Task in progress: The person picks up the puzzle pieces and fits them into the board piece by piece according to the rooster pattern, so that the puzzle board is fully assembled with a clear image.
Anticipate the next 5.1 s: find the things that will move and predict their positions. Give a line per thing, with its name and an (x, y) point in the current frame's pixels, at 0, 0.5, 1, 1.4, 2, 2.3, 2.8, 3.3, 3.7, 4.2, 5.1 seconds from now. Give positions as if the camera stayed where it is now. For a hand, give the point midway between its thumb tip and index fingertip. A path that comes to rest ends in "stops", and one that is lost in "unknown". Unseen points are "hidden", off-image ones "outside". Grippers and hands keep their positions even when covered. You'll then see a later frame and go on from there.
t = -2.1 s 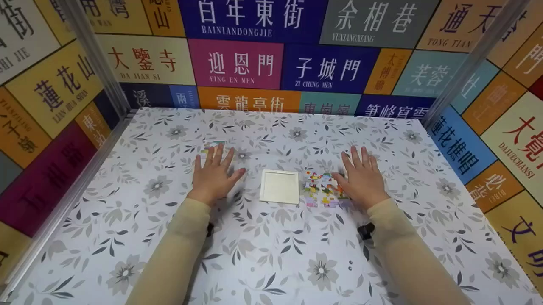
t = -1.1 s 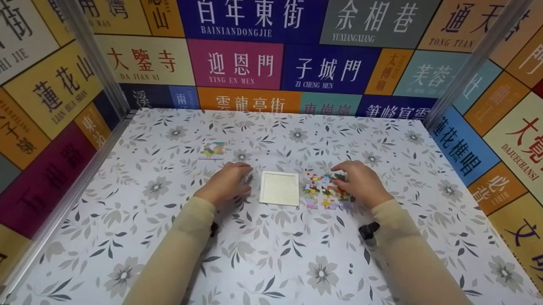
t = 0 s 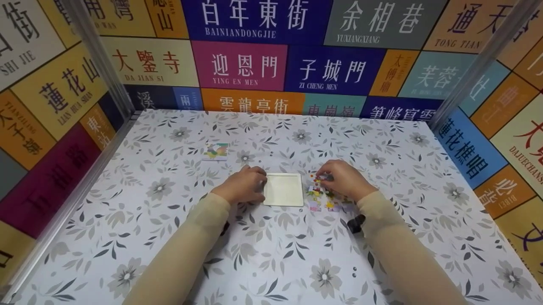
yellow and red puzzle piece: (317, 180) (317, 180) (316, 180) (317, 180) (310, 180) (302, 180) (294, 180) (285, 181) (279, 182) (273, 182) (270, 180)
right hand: (323, 176) (322, 177) (322, 177) (322, 178) (316, 178) (311, 178) (302, 179) (294, 180) (288, 179) (282, 179) (279, 178)

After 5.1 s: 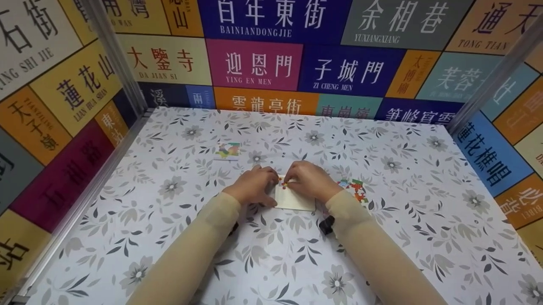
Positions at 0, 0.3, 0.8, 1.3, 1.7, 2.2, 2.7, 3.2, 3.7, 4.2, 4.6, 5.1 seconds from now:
right hand: (292, 180) (294, 178) (310, 177) (319, 177) (327, 178) (337, 178) (345, 180) (350, 180) (349, 181) (350, 179) (348, 179) (342, 178)

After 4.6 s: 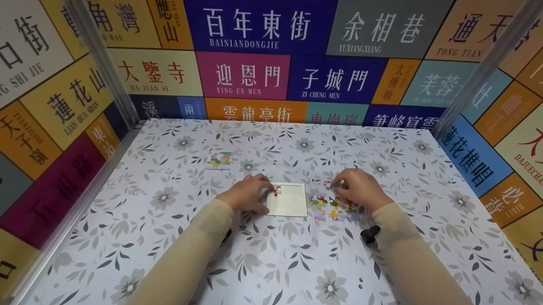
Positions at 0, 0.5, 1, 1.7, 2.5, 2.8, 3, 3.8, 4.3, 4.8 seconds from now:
blue and pink puzzle piece: (330, 185) (325, 184) (316, 184) (304, 185) (289, 186) (287, 187) stops
right hand: (338, 184) (333, 184) (325, 184) (311, 183) (298, 185) (295, 186) (294, 186) stops

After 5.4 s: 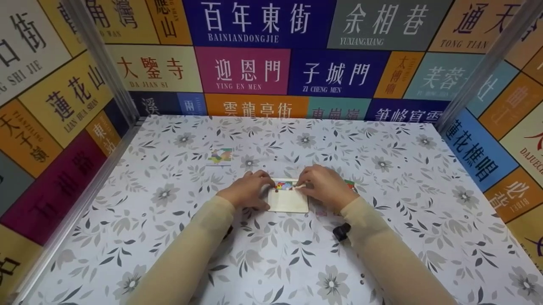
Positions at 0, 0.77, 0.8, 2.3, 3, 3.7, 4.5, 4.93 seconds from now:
green and orange puzzle piece: (350, 183) (350, 183) (350, 183) (350, 183) (350, 185) (350, 184) (344, 183) (336, 183)
right hand: (303, 185) (326, 182) (327, 182) (349, 183) (355, 184) (355, 184) (351, 181) (344, 181)

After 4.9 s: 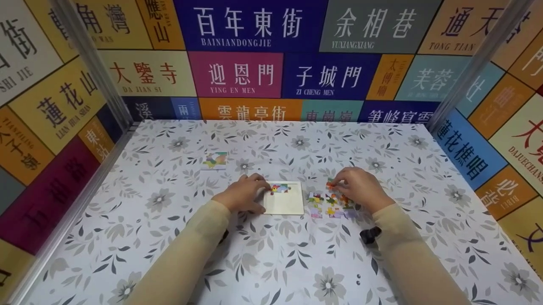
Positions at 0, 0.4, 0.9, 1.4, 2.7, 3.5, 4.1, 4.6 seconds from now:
green and orange puzzle piece: (331, 185) (321, 187) (309, 188) (298, 189) (290, 189) stops
right hand: (338, 183) (328, 185) (316, 188) (305, 187) (299, 188) (303, 187) (311, 188) (317, 189)

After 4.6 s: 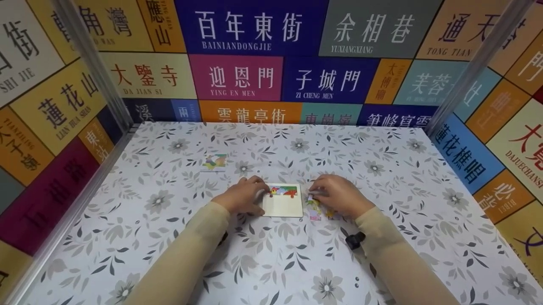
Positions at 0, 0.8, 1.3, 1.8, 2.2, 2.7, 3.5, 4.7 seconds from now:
green and purple puzzle piece: (313, 202) (313, 202) (313, 202) (312, 203) (312, 203) (311, 202) (301, 199) (277, 202)
right hand: (316, 191) (321, 194) (321, 197) (320, 197) (321, 197) (320, 197) (310, 196) (285, 199)

